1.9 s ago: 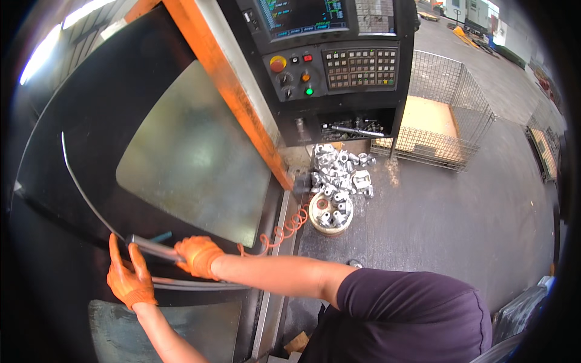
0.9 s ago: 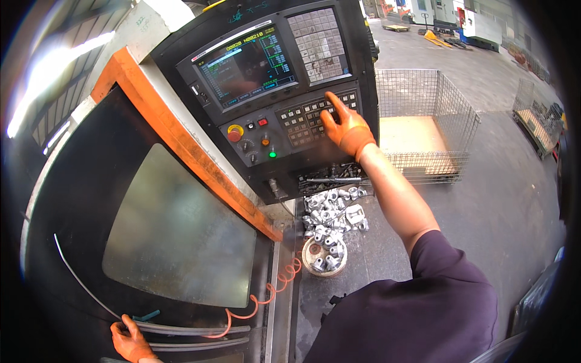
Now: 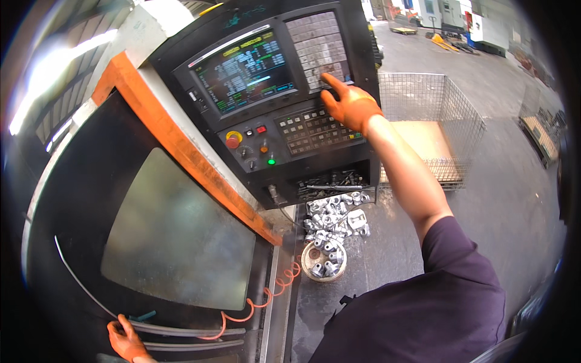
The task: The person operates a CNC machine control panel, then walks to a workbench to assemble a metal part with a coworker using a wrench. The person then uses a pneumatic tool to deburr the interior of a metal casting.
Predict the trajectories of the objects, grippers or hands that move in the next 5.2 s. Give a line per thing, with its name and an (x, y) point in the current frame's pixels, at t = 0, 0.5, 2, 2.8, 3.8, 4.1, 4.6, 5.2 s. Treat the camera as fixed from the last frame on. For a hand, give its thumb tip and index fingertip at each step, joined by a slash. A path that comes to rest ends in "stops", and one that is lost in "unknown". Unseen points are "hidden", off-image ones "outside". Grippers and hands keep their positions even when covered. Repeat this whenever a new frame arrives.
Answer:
left hand: (119, 314)/(121, 326) (126, 325)/(122, 328) outside outside unknown
right hand: (327, 96)/(327, 77) (320, 260)/(318, 254) (420, 299)/(424, 296) outside unknown

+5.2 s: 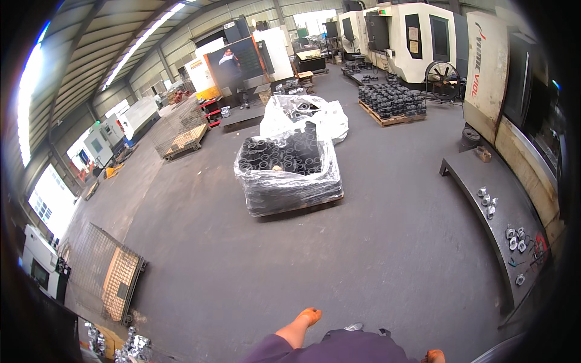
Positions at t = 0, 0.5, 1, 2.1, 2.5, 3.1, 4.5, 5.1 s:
left hand: (320, 312)/(315, 310) (374, 290)/(366, 288) (416, 284)/(408, 284) (516, 306)/(513, 303) unknown
right hand: (427, 353)/(426, 356) outside (450, 359)/(444, 361) outside unknown

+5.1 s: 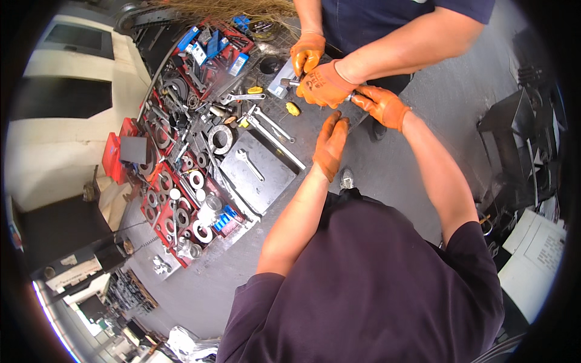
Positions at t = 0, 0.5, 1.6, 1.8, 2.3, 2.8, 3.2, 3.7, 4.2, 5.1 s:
pneumatic die grinder: (340, 93) (308, 85) (296, 74) (321, 80) (315, 77) (314, 81) (316, 78) (319, 79) (321, 84) (325, 93)
left hand: (343, 123)/(337, 113) (357, 119)/(361, 106) (339, 89)/(339, 87) (345, 91)/(338, 85) (342, 95)/(341, 92) (336, 94)/(343, 95) (342, 95)/(345, 101) (338, 95)/(342, 95) (341, 103)/(338, 104) (320, 105)/(322, 112)
right hand: (357, 101)/(353, 88) (370, 106)/(364, 97) (369, 103)/(369, 97) (373, 106)/(376, 102) (374, 113)/(375, 106) (378, 121)/(375, 107) (385, 122)/(382, 111) (382, 126)/(379, 116) (382, 125)/(378, 114) (384, 138)/(379, 119)

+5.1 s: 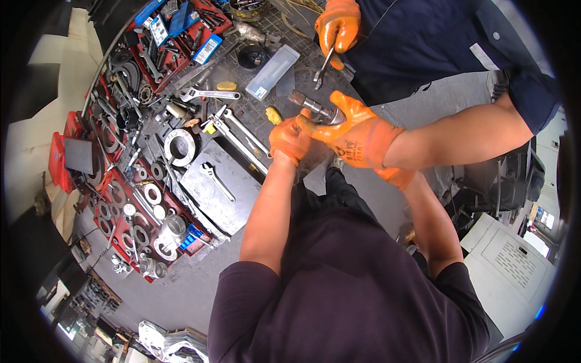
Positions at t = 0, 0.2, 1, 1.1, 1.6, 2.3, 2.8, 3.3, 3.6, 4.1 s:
left hand: (309, 116)/(306, 122) (310, 116)/(308, 123) (327, 118)/(325, 110) (327, 118)/(324, 111) (324, 120)/(320, 117) (326, 117)/(320, 116) (326, 111)/(323, 108) (326, 116)/(318, 118) (326, 119)/(317, 118) (323, 114)/(319, 113)
right hand: (373, 158)/(372, 138) (372, 157)/(370, 138) (371, 154)/(364, 134) (370, 152)/(364, 135) (365, 141)/(363, 134) (362, 152)/(359, 137) (359, 148)/(355, 133) (359, 153)/(356, 138) stops

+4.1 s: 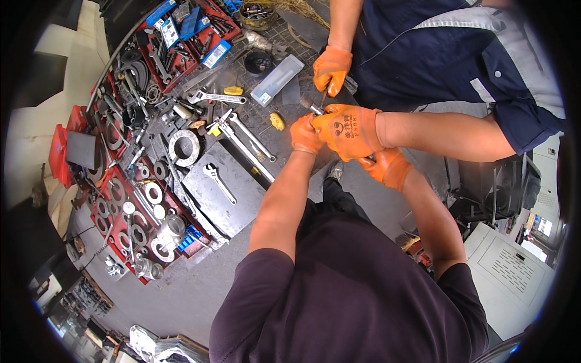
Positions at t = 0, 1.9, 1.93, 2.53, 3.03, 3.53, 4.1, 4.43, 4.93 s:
pneumatic die grinder: (338, 132) (347, 137) (347, 137) (347, 136) (341, 160) (351, 146) (354, 133) (350, 164) (327, 215)
steel combination wrench: hidden (308, 126) (307, 126) (311, 122) (308, 130) (304, 139) (281, 141) (268, 167) (275, 154)
left hand: (325, 122)/(321, 121) (311, 116)/(311, 123) (311, 115)/(310, 123) (324, 123)/(322, 120) (325, 126)/(315, 129) (311, 141)/(306, 138) (285, 149)/(277, 137) (300, 156)/(295, 141) (282, 217)/(277, 203)
right hand: (357, 159)/(355, 144) (350, 157)/(350, 136) (350, 157)/(349, 136) (367, 149)/(366, 125) (362, 159)/(360, 136) (365, 163)/(359, 143) (365, 163)/(364, 142) (364, 186)/(360, 171) (360, 201)/(360, 199)

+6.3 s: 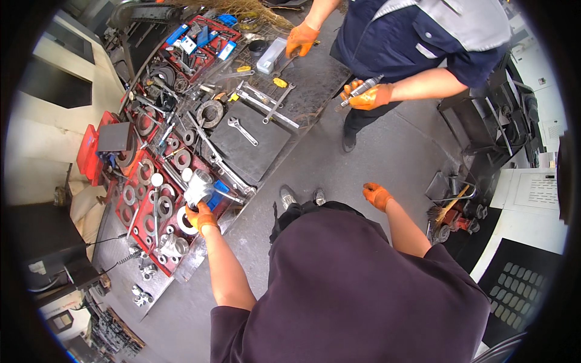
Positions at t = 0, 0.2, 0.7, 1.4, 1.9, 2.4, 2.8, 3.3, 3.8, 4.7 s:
pneumatic die grinder: (362, 89) (362, 89) (362, 89) (362, 89) (362, 89) (362, 89) (362, 89) (362, 89) (319, 64) (326, 61)
silver metal casting: (199, 189) (199, 189) (260, 154) (282, 109) (273, 127) (276, 143) (264, 159) (233, 141) (239, 141) (239, 141)
left hand: (198, 201)/(187, 203) (192, 204)/(184, 206) (246, 175)/(240, 175) (270, 117)/(261, 125) (265, 136)/(255, 144) (262, 160)/(262, 165) (254, 170)/(253, 178) (227, 148)/(212, 150) (234, 153)/(215, 143) (324, 81)/(300, 64)
right hand: (366, 190)/(365, 186) (371, 197)/(370, 193) (375, 195)/(372, 190) (363, 182)/(360, 175) (369, 186)/(365, 179) (370, 186)/(366, 180) (371, 193)/(367, 185) (369, 110)/(375, 92) (354, 83)/(350, 73) (360, 86)/(359, 75)

